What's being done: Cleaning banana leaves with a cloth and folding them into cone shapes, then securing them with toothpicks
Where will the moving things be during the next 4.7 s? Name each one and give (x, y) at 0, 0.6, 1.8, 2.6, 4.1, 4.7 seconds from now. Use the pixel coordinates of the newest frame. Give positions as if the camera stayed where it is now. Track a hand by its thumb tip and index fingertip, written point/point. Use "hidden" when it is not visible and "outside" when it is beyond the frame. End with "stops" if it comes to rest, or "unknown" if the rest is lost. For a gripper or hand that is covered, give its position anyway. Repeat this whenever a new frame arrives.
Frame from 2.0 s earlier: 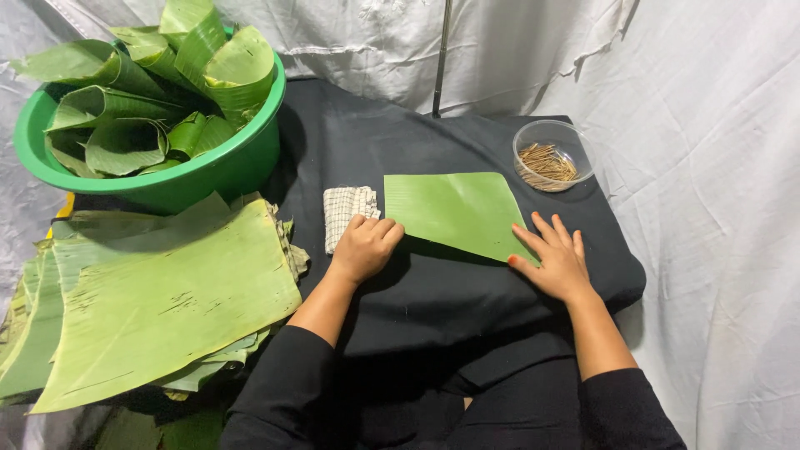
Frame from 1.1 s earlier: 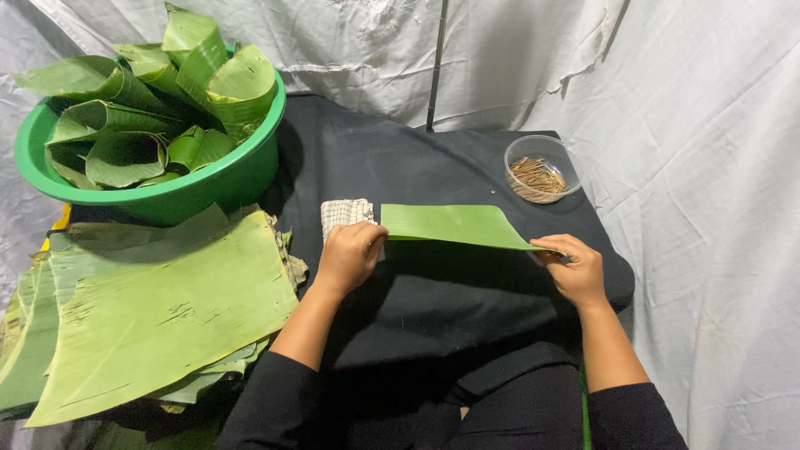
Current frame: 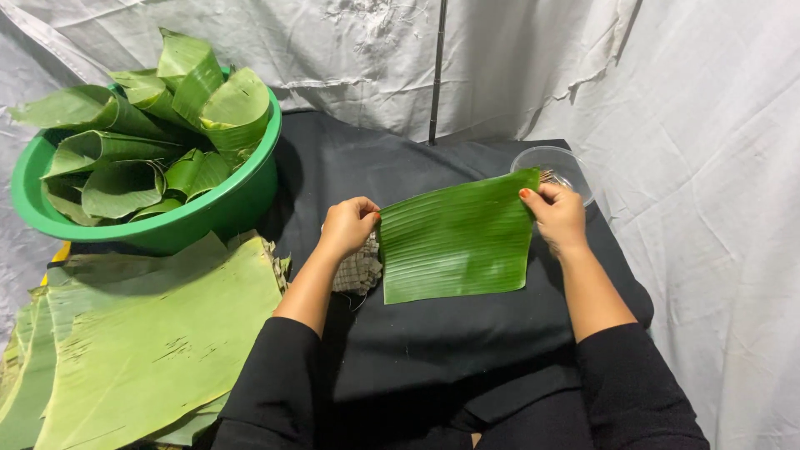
white checkered cloth: (356, 264) (356, 264) (356, 253) (392, 241) (408, 268) (463, 261)
left hand: (376, 220)/(378, 216) (376, 222)/(377, 222) (383, 283)/(373, 243) (386, 252)/(398, 220) (426, 269)/(418, 249) (484, 267)/(475, 246)
right hand: (521, 191)/(522, 197) (502, 217)/(507, 181) (492, 267)/(502, 237) stops

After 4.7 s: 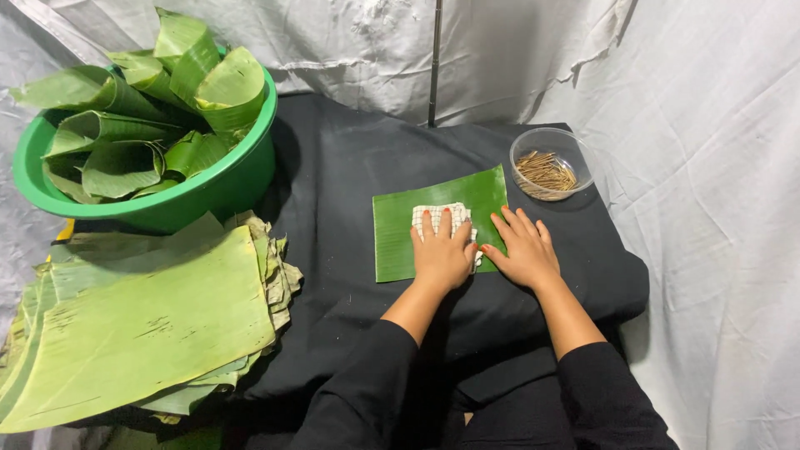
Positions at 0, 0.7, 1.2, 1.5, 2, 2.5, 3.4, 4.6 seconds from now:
white checkered cloth: (445, 235) (393, 228) (438, 219) (406, 214) (410, 217) (432, 222) (437, 231) (446, 235)
left hand: (474, 246)/(466, 226) (422, 232)/(412, 215) (464, 226)/(459, 207) (432, 218)/(424, 200) (440, 222)/(429, 203) (459, 229)/(450, 210) (466, 240)/(456, 218) (475, 246)/(467, 223)

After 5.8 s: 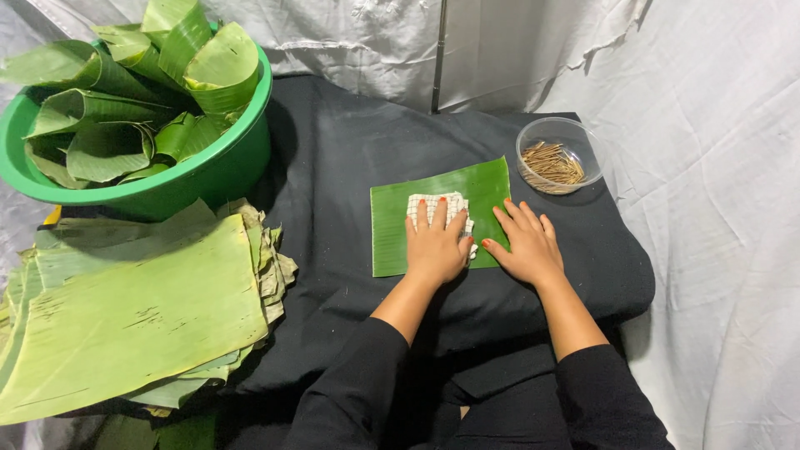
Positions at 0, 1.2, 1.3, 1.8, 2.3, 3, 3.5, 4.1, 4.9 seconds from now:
white checkered cloth: (440, 226) (438, 214) (425, 209) (393, 214) (439, 231) (407, 239) (407, 239) (442, 232) (423, 233)
left hand: (470, 238)/(463, 214) (465, 220)/(459, 200) (452, 215)/(447, 196) (425, 220)/(412, 200) (466, 245)/(459, 220) (386, 234)/(384, 209) (369, 251)/(365, 224) stops
right hand: (485, 242)/(496, 210) (483, 243)/(494, 212) (482, 242)/(494, 212) (483, 242)/(493, 211) (485, 243)/(496, 212) (482, 243)/(494, 213) (452, 234)/(460, 207) (410, 246)/(412, 218) (398, 248)/(391, 222)

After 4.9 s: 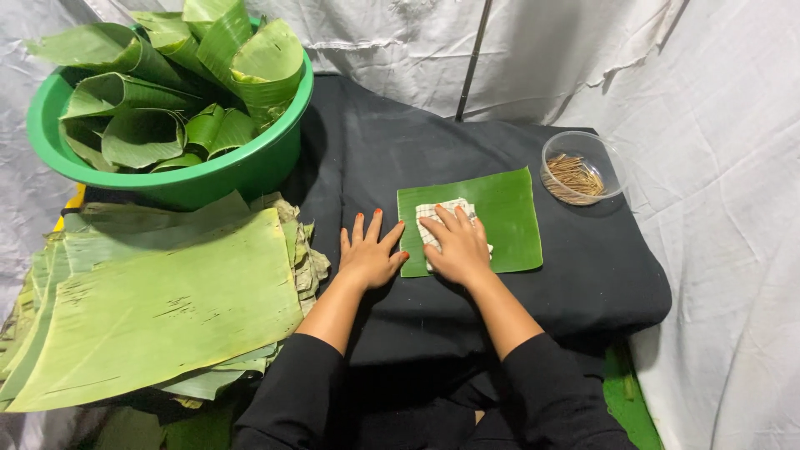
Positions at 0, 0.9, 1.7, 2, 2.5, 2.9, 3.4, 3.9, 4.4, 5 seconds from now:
white checkered cloth: (451, 234) (460, 229) (482, 221) (451, 214) (508, 199) (464, 215) (512, 217) (453, 231) (522, 236) (462, 241)
right hand: (429, 247)/(422, 221) (440, 242)/(430, 218) (460, 232)/(452, 208) (433, 229)/(421, 205) (484, 205)/(482, 183) (442, 226)/(434, 204) (488, 225)/(483, 201) (423, 250)/(420, 221) (489, 247)/(493, 219) (433, 257)/(430, 230)

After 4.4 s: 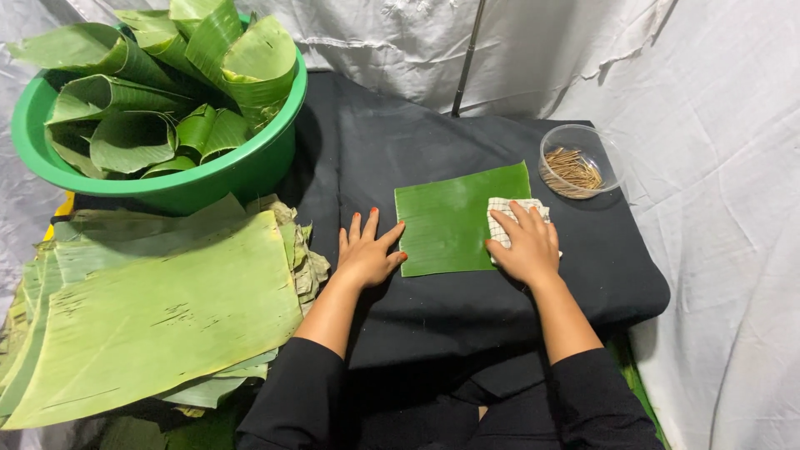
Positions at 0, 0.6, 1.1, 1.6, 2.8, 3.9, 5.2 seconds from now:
white checkered cloth: (521, 233) (462, 239) (520, 240) (467, 237) (472, 201) (506, 219) (521, 244)
right hand: (489, 244)/(493, 216) (433, 256)/(429, 228) (489, 249)/(490, 222) (440, 249)/(434, 226) (446, 211)/(441, 189) (477, 226)/(475, 204) (492, 253)/(489, 228)

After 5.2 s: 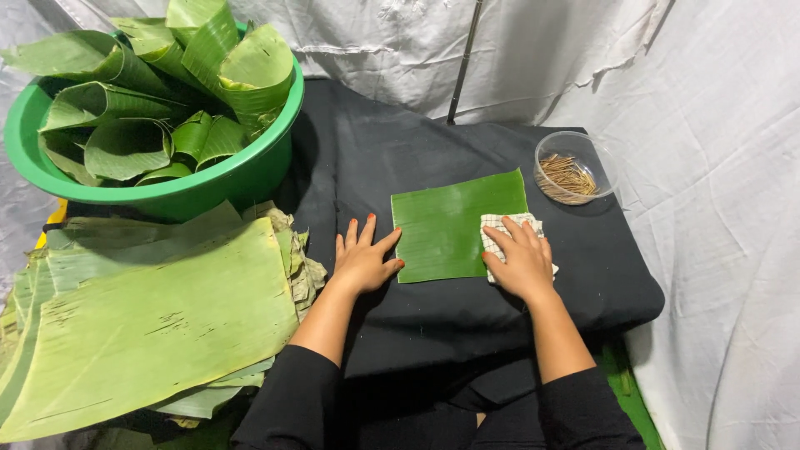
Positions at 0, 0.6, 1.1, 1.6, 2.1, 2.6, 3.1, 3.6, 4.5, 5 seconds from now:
small cut banana leaf: (461, 230) (463, 229) (464, 230) (461, 231) (464, 230) (464, 230) (464, 227) (467, 221) (469, 249) (461, 242)
white checkered cloth: (516, 247) (470, 214) (473, 222) (514, 241) (599, 251) stops
left hand: (400, 260)/(397, 231) (398, 261)/(396, 231) (400, 261)/(397, 231) (400, 263)/(396, 232) (400, 264)/(396, 233) (408, 288)/(411, 261) (403, 275)/(409, 269) (392, 258)/(400, 253) (373, 204)/(380, 193) (386, 228)/(370, 198)
right hand: (488, 257)/(485, 232) (443, 225)/(439, 202) (446, 229)/(442, 210) (488, 252)/(483, 227) (573, 257)/(570, 230) (557, 259)/(550, 241) (537, 266)/(531, 255) (543, 257)/(538, 252) (536, 195)/(539, 188) (506, 196)/(507, 190)

